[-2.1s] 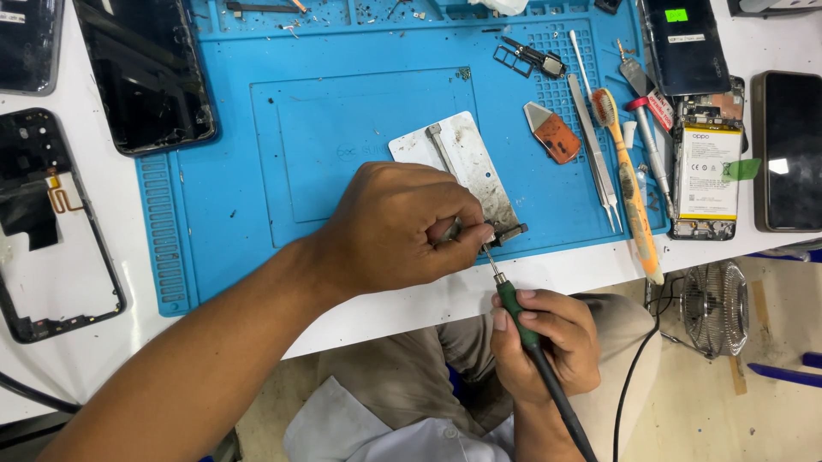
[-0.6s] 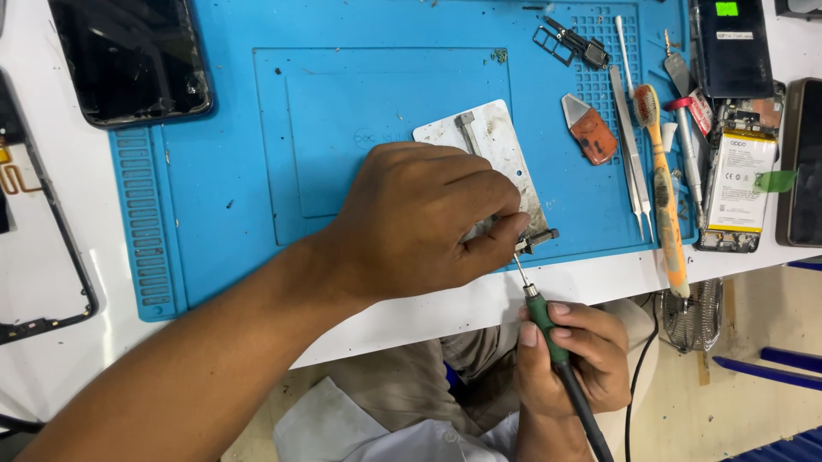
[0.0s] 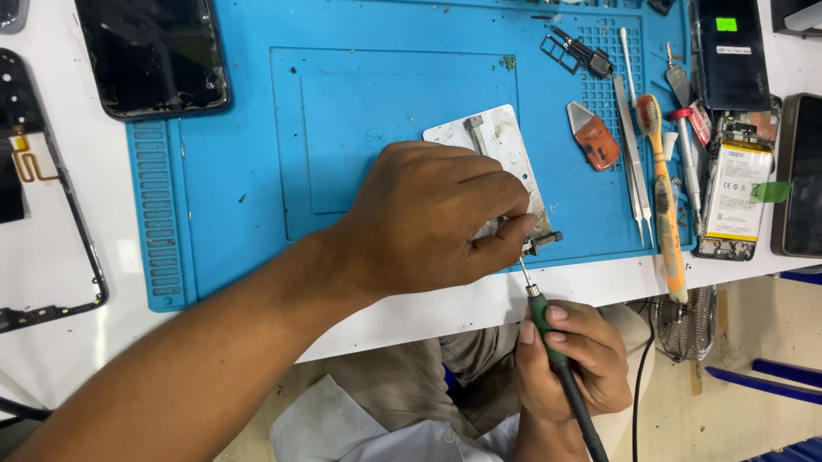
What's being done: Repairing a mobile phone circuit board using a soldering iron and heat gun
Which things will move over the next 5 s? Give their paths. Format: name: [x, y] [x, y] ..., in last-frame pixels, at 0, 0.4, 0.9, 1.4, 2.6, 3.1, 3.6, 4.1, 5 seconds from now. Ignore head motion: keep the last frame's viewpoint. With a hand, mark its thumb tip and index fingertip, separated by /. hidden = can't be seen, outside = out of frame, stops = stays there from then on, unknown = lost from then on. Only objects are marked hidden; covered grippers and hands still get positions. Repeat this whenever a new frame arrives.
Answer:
right hand: [530, 324]/[551, 343] [529, 322]/[548, 344] [533, 326]/[557, 343] [542, 327]/[569, 338] [534, 327]/[557, 342] [533, 326]/[555, 341] [524, 328]/[545, 346] [530, 327]/[551, 343] [534, 324]/[563, 335]

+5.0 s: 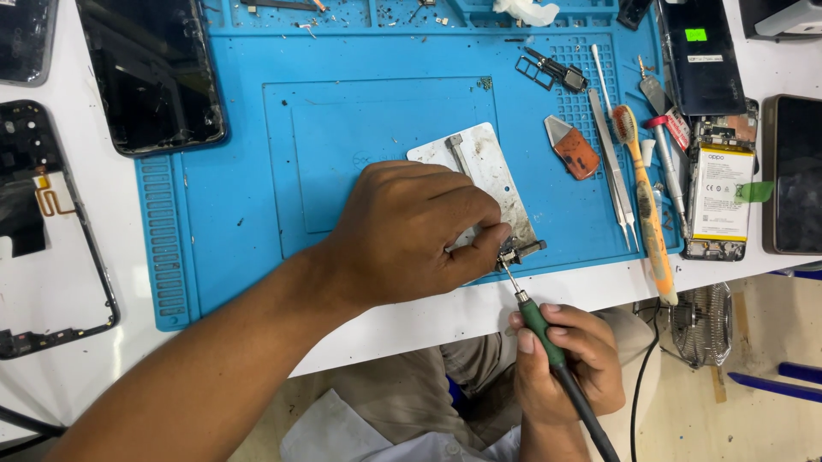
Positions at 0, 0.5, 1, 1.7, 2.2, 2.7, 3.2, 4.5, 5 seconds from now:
green-handled soldering iron: [556, 361] [554, 362] [577, 374] [674, 401] [696, 409] [669, 411] [699, 415] [672, 337] [680, 342]
crumpled white tissue: [527, 12] [527, 12] [527, 12] [527, 12] [527, 12] [527, 12] [603, 33] [620, 182] [614, 184]
left hand: [503, 219]/[483, 230] [505, 217]/[485, 229] [499, 193]/[478, 213] [394, 48]/[371, 91] [379, 30]/[347, 17] [508, 19]/outside [601, 36]/[593, 49] [620, 192]/[609, 182] [623, 226]/[623, 190]
right hand: [525, 330]/[555, 339] [529, 335]/[558, 345] [553, 353]/[575, 355] [661, 371]/[655, 353] [682, 379]/[676, 360] [658, 376]/[652, 361] [687, 377]/[689, 363] [655, 313]/[655, 294] [668, 316]/[665, 300]

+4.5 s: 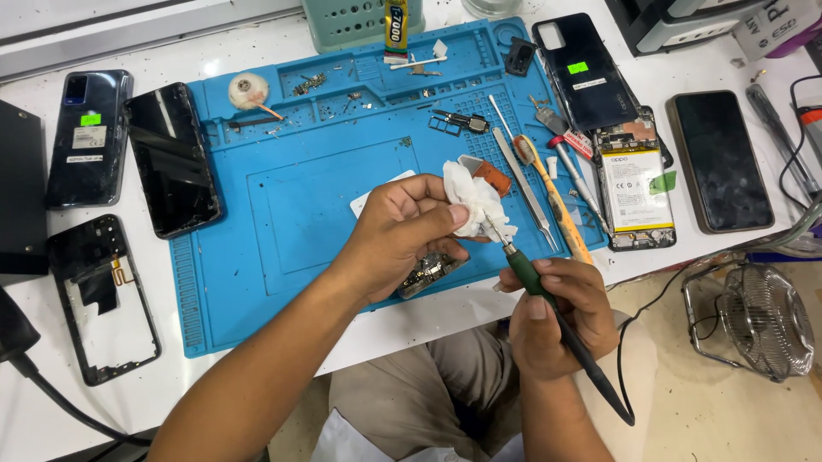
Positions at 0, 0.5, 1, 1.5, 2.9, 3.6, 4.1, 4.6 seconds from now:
green-handled soldering iron: [559, 321] [563, 323] [578, 322] [573, 332] stops
crumpled white tissue: [475, 203] [473, 205] [461, 194] [472, 216] [463, 220] [462, 220] [467, 224] [471, 224]
left hand: [468, 211]/[470, 204] [477, 235]/[485, 208] [463, 215]/[471, 201] [477, 230]/[477, 225] [470, 240]/[463, 226] [469, 240]/[459, 225] [473, 246]/[460, 232] [477, 248]/[463, 235]
right hand: [535, 302]/[546, 287] [546, 303]/[550, 290] [562, 310]/[569, 296] [534, 312]/[557, 304] [559, 324]/[576, 312] [558, 319]/[571, 307] stops

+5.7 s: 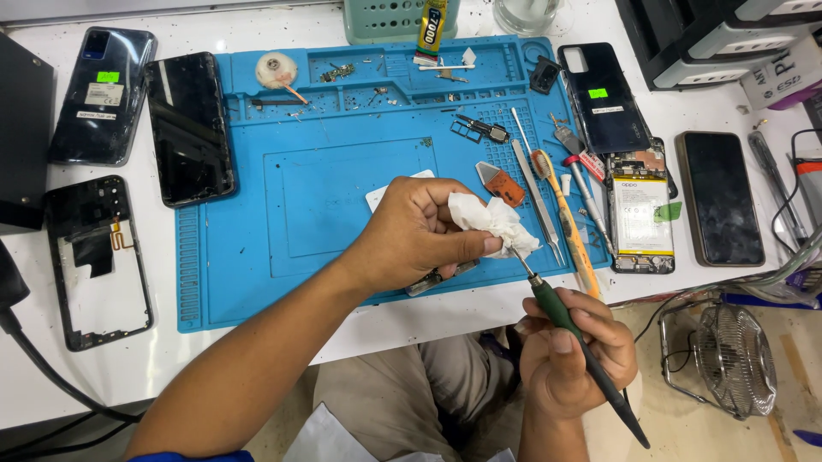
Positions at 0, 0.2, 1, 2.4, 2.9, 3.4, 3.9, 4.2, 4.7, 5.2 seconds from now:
green-handled soldering iron: [578, 343] [580, 342] [575, 353] [567, 355] [585, 352] [591, 349] [590, 347] [597, 345] [607, 337] [610, 342]
crumpled white tissue: [492, 225] [490, 220] [494, 225] [488, 215] [490, 217] [498, 229] [495, 225] [489, 216] [388, 96] [412, 65]
left hand: [499, 247]/[488, 232] [498, 241]/[482, 228] [499, 247]/[493, 224] [497, 238]/[489, 219] [496, 242]/[487, 222] [503, 256]/[501, 230] [499, 249]/[493, 222] [493, 237]/[485, 215] [405, 109]/[398, 102] [415, 65]/[416, 68]
right hand: [565, 331]/[577, 318] [568, 331]/[581, 320] [547, 339]/[575, 338] [535, 338]/[557, 345] [568, 345]/[590, 333] [583, 339]/[593, 326] [582, 337]/[592, 325] [592, 335]/[600, 322] [600, 322]/[607, 312] [599, 322]/[608, 313]

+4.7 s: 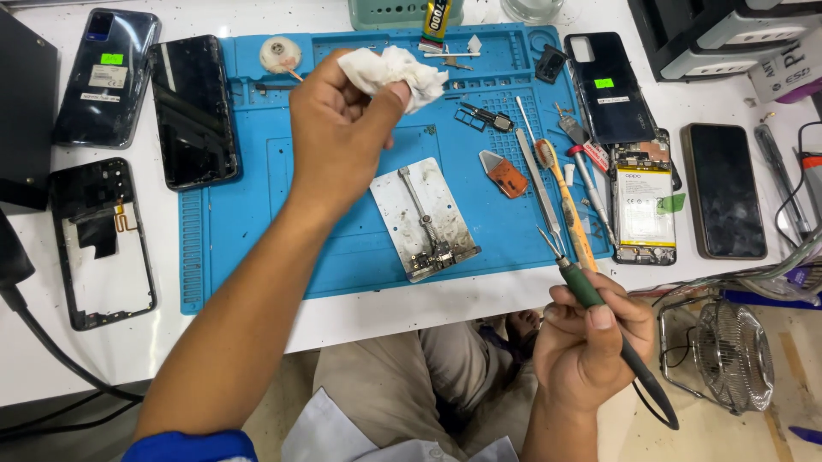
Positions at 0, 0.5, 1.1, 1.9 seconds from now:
green-handled soldering iron: [606, 323] [610, 328] [594, 334] [563, 334]
crumpled white tissue: [393, 76] [417, 48] [416, 59] [404, 56]
left hand: [410, 91]/[403, 84] [419, 48]/[420, 52] [402, 60]/[381, 50] [360, 169]/[373, 179]
right hand: [600, 309]/[607, 298] [599, 308]/[608, 300] [577, 312]/[588, 297] [560, 308]/[558, 295]

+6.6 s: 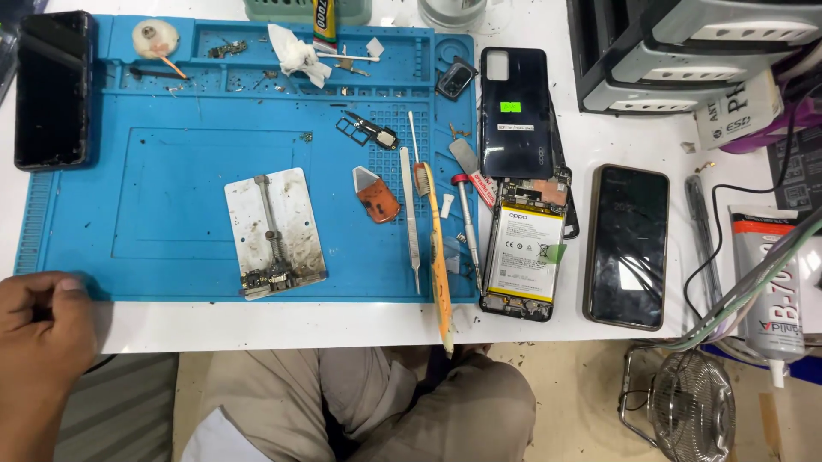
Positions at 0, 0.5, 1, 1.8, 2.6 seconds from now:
left hand: [67, 285]/[72, 284] [76, 285]/[80, 281] [68, 279]/[67, 284] [25, 297]/[56, 289] outside

